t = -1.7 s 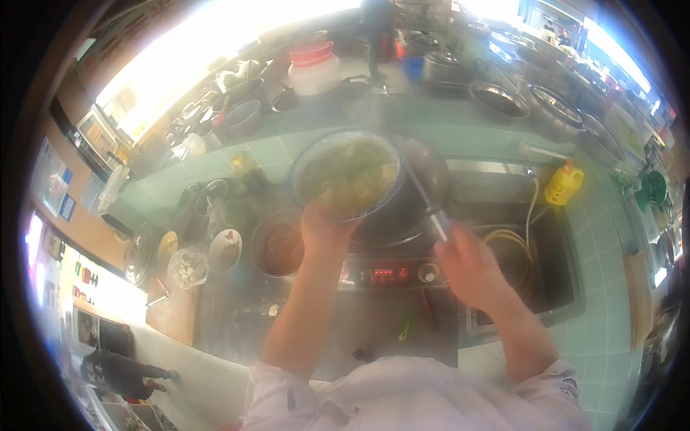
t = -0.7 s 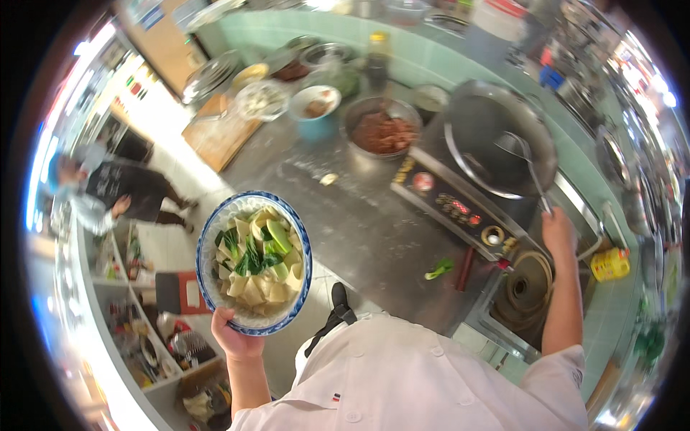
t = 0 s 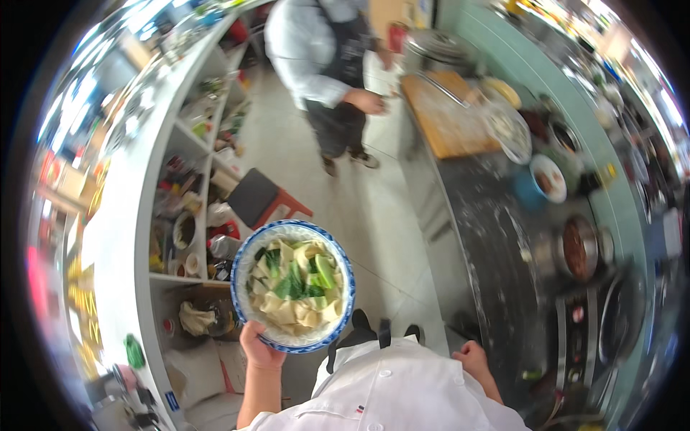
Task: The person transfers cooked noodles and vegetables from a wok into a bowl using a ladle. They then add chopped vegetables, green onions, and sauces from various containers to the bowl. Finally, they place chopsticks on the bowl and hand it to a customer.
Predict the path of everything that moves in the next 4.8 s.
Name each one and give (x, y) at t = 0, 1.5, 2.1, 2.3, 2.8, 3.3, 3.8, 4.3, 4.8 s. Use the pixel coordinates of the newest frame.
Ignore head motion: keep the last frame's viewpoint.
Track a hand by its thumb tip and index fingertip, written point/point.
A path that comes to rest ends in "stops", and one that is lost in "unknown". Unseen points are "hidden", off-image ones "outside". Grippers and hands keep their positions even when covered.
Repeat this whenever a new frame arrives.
blue-and-white patterned noodle bowl: (292, 286) (229, 56) (248, 9) outside stops
left hand: (252, 323)/(263, 301) (219, 66)/(224, 68) (240, 14)/(243, 16) (246, 3)/(247, 5) outside outside/(244, 2) (232, 4)/(233, 7) (225, 9)/(225, 10) outside/(226, 0)
right hand: (456, 355)/(461, 354) (304, 85)/(305, 88) (342, 53)/(344, 56) (319, 32)/(322, 35) (288, 10)/(290, 13) (280, 1)/(279, 3) outside outside/(231, 0) outside

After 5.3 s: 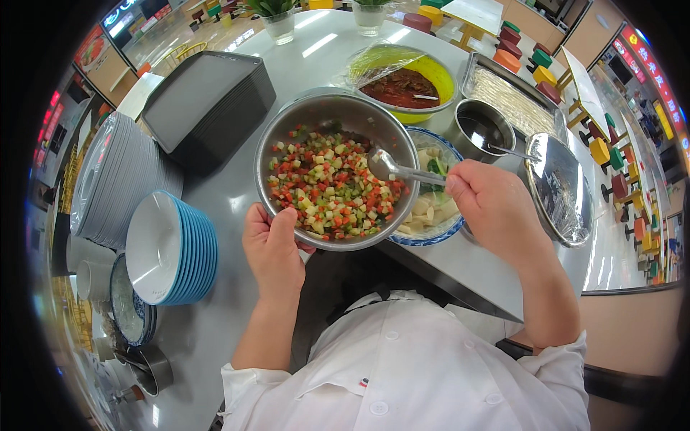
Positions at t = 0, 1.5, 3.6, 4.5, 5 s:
steel bowl of diced vegetables: (336, 171) (331, 149) (265, 214) (279, 218) (279, 218)
silver serving spoon: (405, 172) (431, 149) (452, 168) (465, 191) (459, 203)
blue-rimmed white bowl of green onions: (331, 120) (331, 120) (331, 120) (320, 128) (303, 112)
left hand: (288, 207)/(282, 211) (276, 170)/(272, 177) (234, 258)/(227, 249) (279, 130)/(270, 135) (263, 125)/(267, 126)
right hand: (451, 190)/(452, 189) (467, 168)/(469, 162) (485, 182)/(483, 188) (497, 212)/(489, 224) (488, 223)/(482, 234)

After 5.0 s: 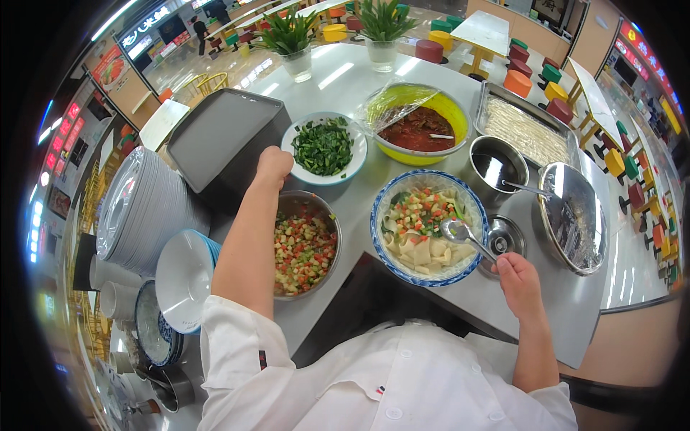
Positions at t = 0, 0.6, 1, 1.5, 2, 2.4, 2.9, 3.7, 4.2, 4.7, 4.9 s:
silver serving spoon: (472, 241) (383, 206) (408, 247) (423, 245) (410, 234) (444, 220) (461, 233) (439, 195) (334, 167) (339, 188) (339, 188)
blue-rimmed white bowl of green onions: (323, 149) (339, 175) (352, 206) (352, 205) (351, 203) (349, 204) (350, 197) (316, 155) (320, 155) (327, 155) (327, 155)
left hand: (285, 160)/(289, 161) (281, 186)/(289, 185) (294, 215)/(300, 210) (297, 208)/(301, 204) (297, 203)/(303, 202) (295, 201)/(301, 197) (295, 199)/(300, 194) (276, 158)/(281, 159) (281, 159)/(284, 161) (289, 141)/(285, 143) (354, 230)/(343, 247)
right hand: (499, 260)/(493, 269) (430, 229)/(433, 232) (443, 264)/(445, 266) (456, 263)/(458, 264) (443, 247)/(446, 252) (482, 240)/(477, 251) (496, 252)/(492, 266) (474, 217)/(470, 234) (350, 186)/(351, 189) (450, 137)/(454, 130) (452, 141)/(453, 133)

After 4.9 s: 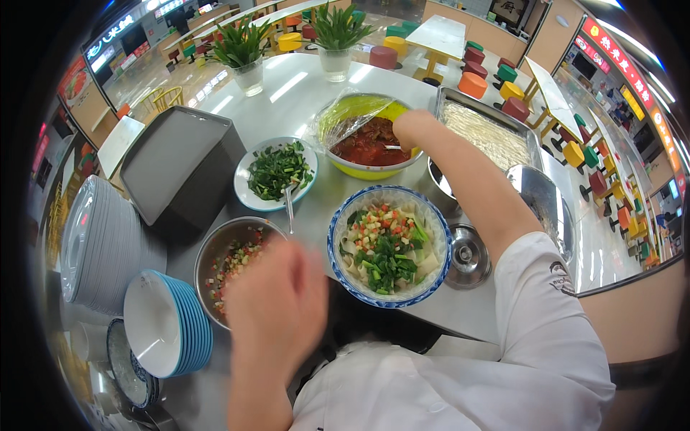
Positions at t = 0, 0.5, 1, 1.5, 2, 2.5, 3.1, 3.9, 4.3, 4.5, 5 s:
blue-and-white patterned noodle bowl: (389, 246) (389, 247) (381, 245) (373, 234) stops
gold-colored meat sauce spoon: (392, 148) (384, 138) (383, 140) (384, 144) (392, 144) (407, 135) (433, 196) (430, 182) (385, 144) stops
left hand: (309, 261)/(300, 279) (356, 286)/(349, 267) (346, 283)/(345, 262) (340, 275)/(336, 255) (342, 275)/(335, 256) (348, 279)/(343, 263) (360, 282)/(352, 266) (360, 283)/(353, 266) stops
right hand: (409, 151)/(409, 142) (393, 136)/(398, 135) (394, 142)/(394, 138) (399, 144)/(395, 142) (408, 142)/(403, 142) (429, 130)/(429, 136) (462, 184)/(462, 191) (471, 176)/(468, 184) (410, 141)/(413, 139) (408, 142)/(408, 137) (414, 136)/(421, 133)

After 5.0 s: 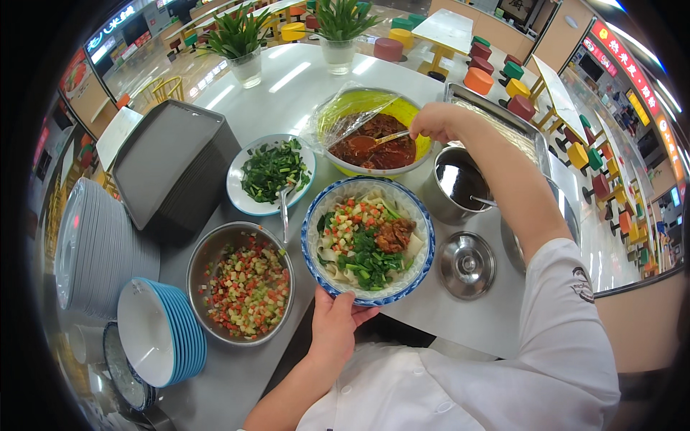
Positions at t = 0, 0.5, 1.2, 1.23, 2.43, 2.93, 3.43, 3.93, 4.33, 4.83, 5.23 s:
blue-and-white patterned noodle bowl: (368, 240) (367, 239) (367, 238) (366, 237) (392, 255) (402, 252) (401, 252) (405, 253) (405, 252) (403, 252) (391, 255)
gold-colored meat sauce spoon: (385, 139) (405, 152) (413, 188) (416, 180) (394, 157) stops
small steel sauce ladle: (483, 200) (483, 200) hidden hidden (486, 199) (500, 183) (503, 186) (482, 226) (477, 232) (494, 186) (488, 199)
left hand: (350, 293)/(344, 274) (351, 290)/(343, 270) (350, 288)/(344, 271) (350, 288)/(343, 271) (360, 300)/(359, 279) (369, 293)/(369, 274) (369, 293)/(369, 275) (374, 293)/(371, 273) (374, 293)/(370, 273) (371, 292)/(362, 257) (356, 293)/(347, 257)
right hand: (413, 134)/(420, 131) (444, 145)/(445, 151) (460, 187)/(459, 197) (462, 178)/(460, 187) (504, 198)/(504, 191) (527, 177)/(515, 178) (545, 184)/(531, 184) (542, 223)/(525, 217) (516, 263)/(510, 254) (530, 195)/(521, 190) (514, 203)/(505, 203)

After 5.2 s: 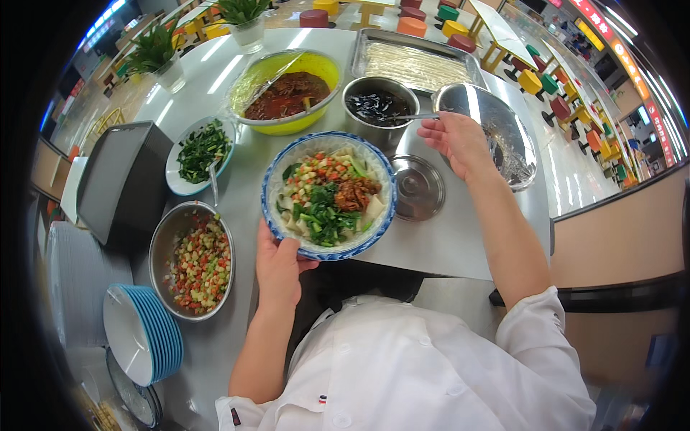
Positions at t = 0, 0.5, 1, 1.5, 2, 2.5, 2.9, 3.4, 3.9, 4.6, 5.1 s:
round steel pot lid: (415, 187) (406, 190) (393, 94) (378, 95) (300, 108) stops
large steel bowl of chili oil: (488, 136) (488, 136) (488, 136) (488, 136) (488, 136) (462, 150) (449, 156) (459, 160) stops
clear plastic wrap sheet: (493, 136) (493, 136) (493, 136) (493, 136) (493, 136) (448, 143) (441, 151) (446, 157) (451, 162) (431, 128) (457, 136)
left hand: (296, 239)/(282, 207) (283, 251)/(266, 218) (286, 250)/(272, 216) (286, 250)/(272, 218) (291, 246)/(279, 217) (289, 243)/(280, 214) (291, 241)/(280, 212) (405, 231)/(393, 210) (410, 208)/(411, 198) (413, 104)/(408, 97) (347, 294)/(345, 280)
right hand: (440, 112)/(433, 116) (411, 197)/(411, 183) (410, 105)/(407, 89) (402, 102)/(399, 87) (495, 185)/(482, 185) (498, 179)/(492, 178) (504, 176)/(497, 175) (492, 206)/(483, 193) (505, 206)/(501, 207) (488, 105)/(477, 107) (462, 201)/(465, 197)

